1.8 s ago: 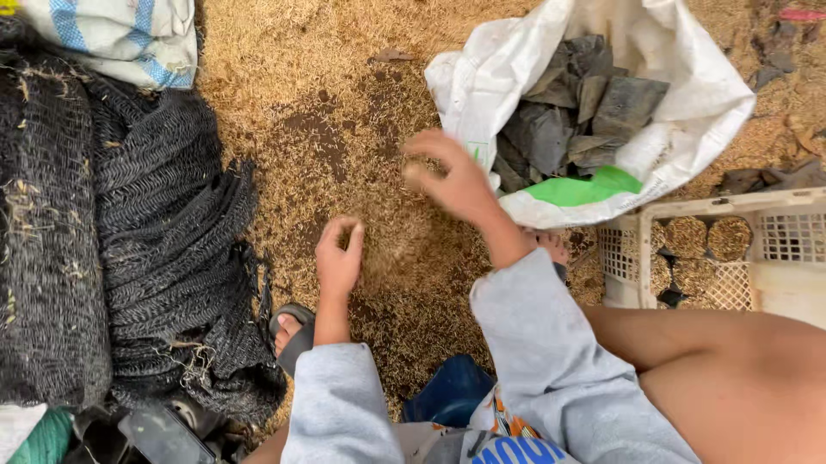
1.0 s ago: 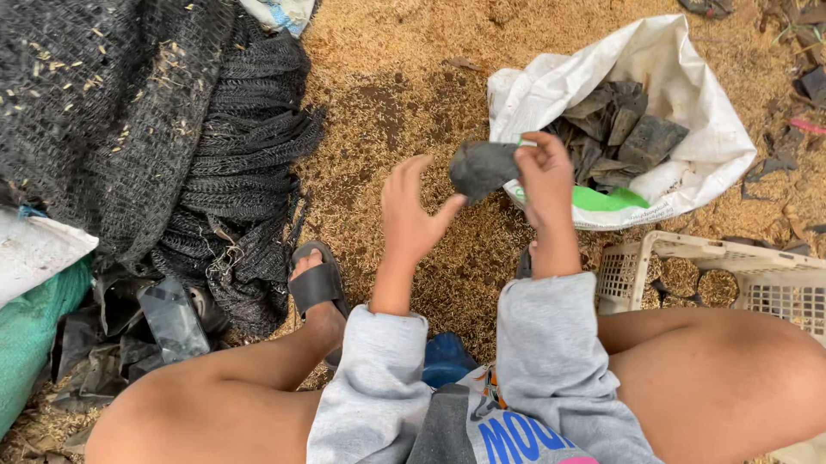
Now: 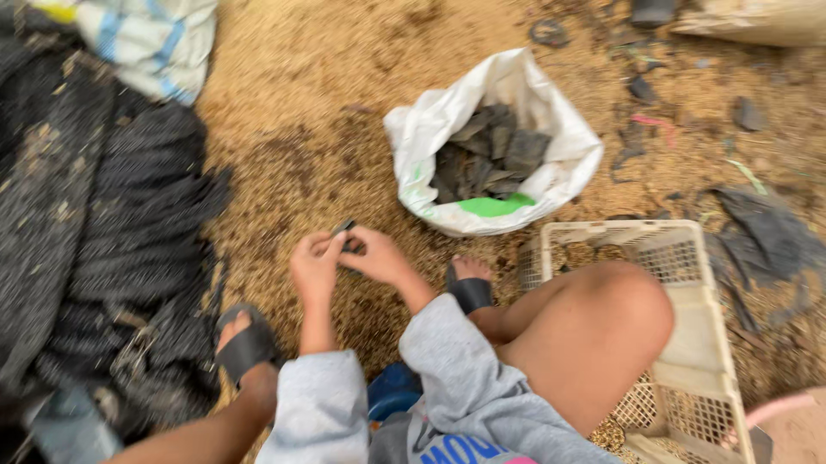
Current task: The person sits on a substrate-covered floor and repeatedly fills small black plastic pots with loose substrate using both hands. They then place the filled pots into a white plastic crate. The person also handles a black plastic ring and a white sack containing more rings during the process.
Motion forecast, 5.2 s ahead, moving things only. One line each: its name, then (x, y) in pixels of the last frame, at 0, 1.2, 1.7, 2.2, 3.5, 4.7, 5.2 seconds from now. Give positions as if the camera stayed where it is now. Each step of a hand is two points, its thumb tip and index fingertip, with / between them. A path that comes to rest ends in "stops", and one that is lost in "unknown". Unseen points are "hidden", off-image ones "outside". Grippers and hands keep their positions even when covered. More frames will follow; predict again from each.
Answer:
small black plastic bag pot: (346, 237) (350, 245) (359, 250) (393, 219) (306, 256) (351, 262) (334, 280)
smartphone on round black stand: (71, 423) (71, 423) (71, 423) (71, 423) (71, 423) (71, 423) (100, 410)
left hand: (338, 236)/(328, 234) (338, 267)/(349, 255) (353, 262)/(349, 236) (396, 254)/(384, 217) (297, 276)/(285, 241) (160, 385)/(36, 432) (143, 400)/(42, 429)
right hand: (338, 257)/(344, 239) (363, 244)/(368, 223) (359, 240)/(358, 229) (394, 239)/(392, 235) (355, 255)/(354, 239) (369, 254)/(365, 245) (353, 275)/(349, 265)

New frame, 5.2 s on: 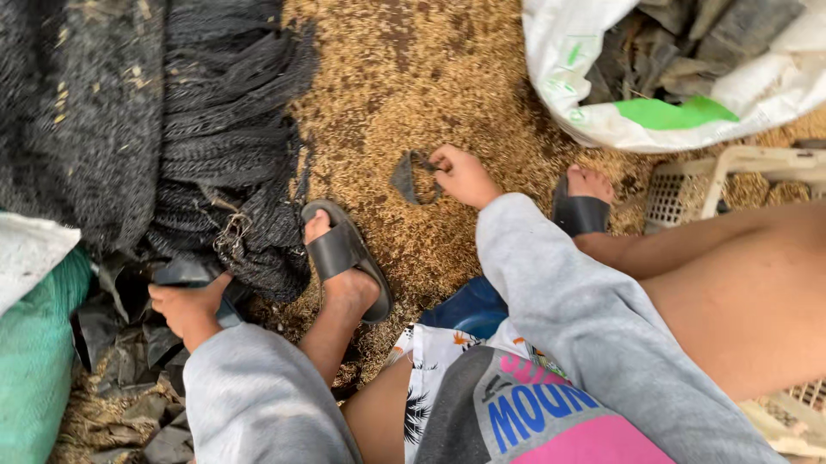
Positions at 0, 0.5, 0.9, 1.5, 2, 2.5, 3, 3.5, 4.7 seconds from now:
small black plastic bag pot: (416, 178) (397, 181) (396, 176) (388, 198) (364, 195) (362, 195) (388, 185) (412, 180) (388, 186)
smartphone on round black stand: (196, 286) (82, 315) (163, 211) (624, 208) (597, 175) (637, 164) (664, 165) stops
left hand: (229, 273)/(147, 287) (120, 287)/(2, 316) (203, 222)/(77, 176) (600, 246)/(612, 165) (583, 207)/(600, 139) (607, 218)/(622, 134) (369, 188)/(347, 163) (401, 179)/(398, 164) (678, 138)/(693, 130)
right hand: (438, 175)/(434, 162) (415, 180)/(411, 166) (419, 178)/(412, 164) (547, 248)/(545, 236) (563, 253)/(563, 243) (560, 256)/(561, 247) (409, 177)/(407, 167) (434, 172)/(435, 166) (402, 179)/(401, 173)

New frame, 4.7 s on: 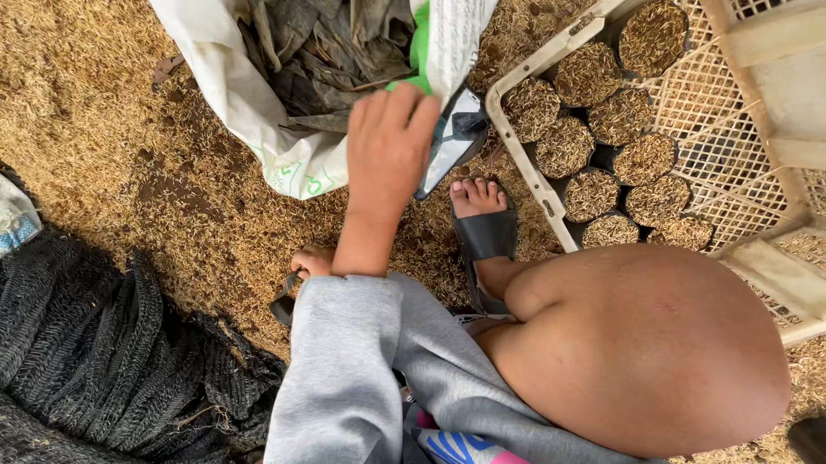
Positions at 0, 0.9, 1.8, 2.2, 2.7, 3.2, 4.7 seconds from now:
small black plastic bag pot: (288, 302) (306, 295) (312, 282) (312, 278) (313, 277) (310, 278) (300, 294)
white and green sack of black bags: (333, 75) (349, 98) (349, 98) (343, 108) (341, 88) (346, 104) (321, 160)
left hand: (427, 115)/(428, 102) (266, 261)/(257, 259) (318, 287)/(295, 257) (322, 275)/(297, 246) (324, 278)/(297, 249) (325, 275)/(297, 246) (451, 147)/(408, 130)
right hand: (293, 287)/(292, 280) (298, 272)/(300, 265) (295, 166)/(290, 131) (385, 163)/(365, 141) (368, 92)/(348, 78) (387, 173)/(374, 166) (507, 88)/(507, 92)

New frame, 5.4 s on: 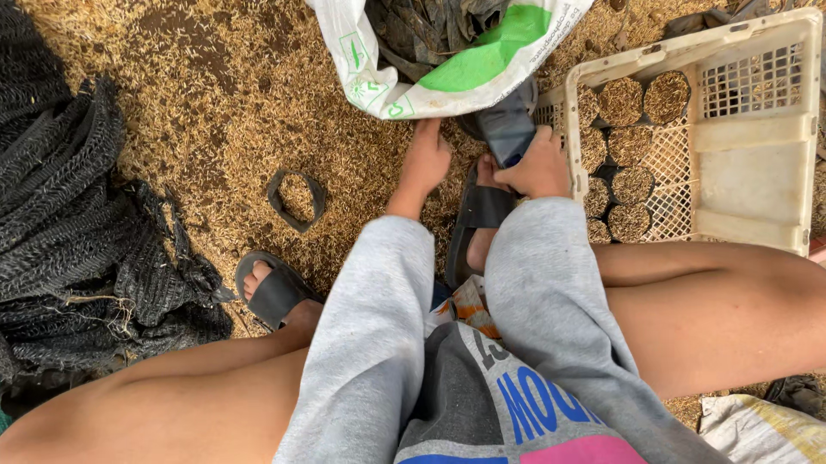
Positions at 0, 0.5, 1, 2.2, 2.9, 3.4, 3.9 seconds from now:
smartphone on round black stand: (508, 124) (496, 115) (483, 123) (479, 112) hidden hidden (477, 121)
white and green sack of black bags: (445, 46) (445, 46) (445, 46) (435, 61) (426, 79) (433, 65) (431, 79)
left hand: (441, 139)/(440, 108) (440, 133)/(440, 104) (453, 153)/(460, 119) (408, 92)/(416, 92) (426, 127)/(440, 136) (449, 95)/(457, 103) (399, 111)/(408, 100)
right hand: (495, 176)/(539, 130) (529, 134)/(527, 71) (504, 154)/(496, 73) (457, 131)/(479, 84) (456, 137)/(454, 72) (452, 133)/(448, 65) (464, 144)/(466, 72)

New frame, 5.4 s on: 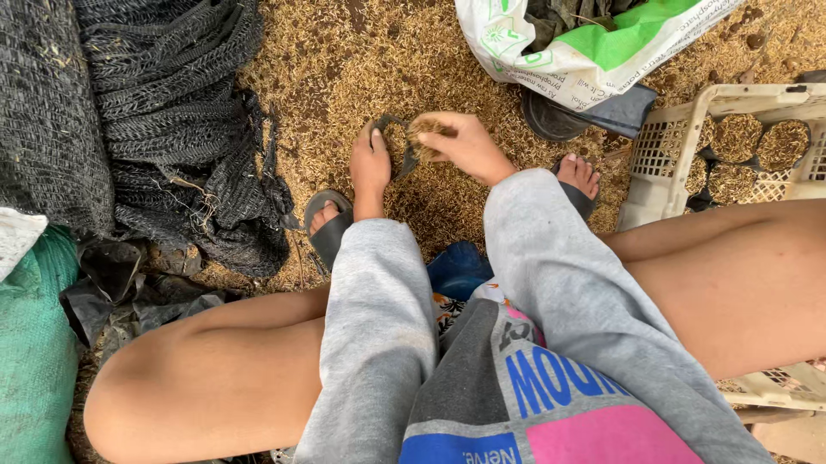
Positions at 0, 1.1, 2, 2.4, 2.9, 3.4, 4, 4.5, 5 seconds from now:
small black plastic bag pot: (394, 146) (395, 142) (403, 150) (393, 149) (404, 137) (420, 140) (403, 142) (392, 141) (412, 146)
left hand: (373, 123)/(367, 112) (363, 127)/(377, 120) (395, 132)/(402, 122) (382, 131)/(377, 118) (393, 128)/(397, 113) (399, 129)/(386, 117) (393, 143)/(371, 138) (380, 147)/(364, 150) (412, 144)/(392, 116)
right hand: (422, 140)/(416, 121) (419, 127)/(411, 114) (426, 174)/(422, 130) (456, 160)/(447, 134) (411, 160)/(395, 125) (463, 108)/(449, 85) (445, 153)/(448, 128) (408, 125)/(407, 114) (436, 133)/(444, 141)

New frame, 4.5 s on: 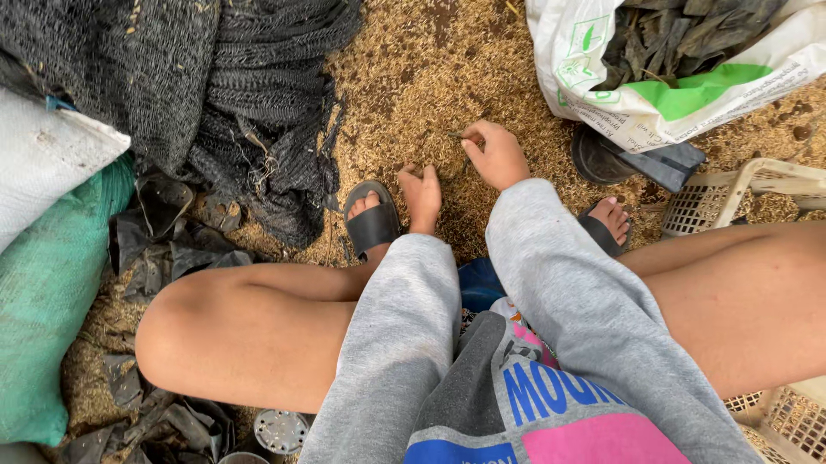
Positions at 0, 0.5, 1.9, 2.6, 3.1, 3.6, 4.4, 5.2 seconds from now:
small black plastic bag pot: (443, 155) (459, 164) (448, 166) (440, 180) (435, 173) (439, 171) (456, 169) (455, 162)
left hand: (429, 158)/(412, 158) (460, 162)/(447, 132) (458, 147)/(464, 139) (438, 166)/(420, 155) (429, 157)/(419, 155) (431, 160)/(420, 166) (443, 168)/(434, 183) (453, 148)/(437, 132)
right hand: (463, 142)/(464, 132) (484, 156)/(490, 165) (434, 209)/(459, 158) (508, 179)/(531, 177) (466, 193)/(473, 196) (458, 173)/(453, 142) (459, 174)/(455, 164) (485, 179)/(504, 165)

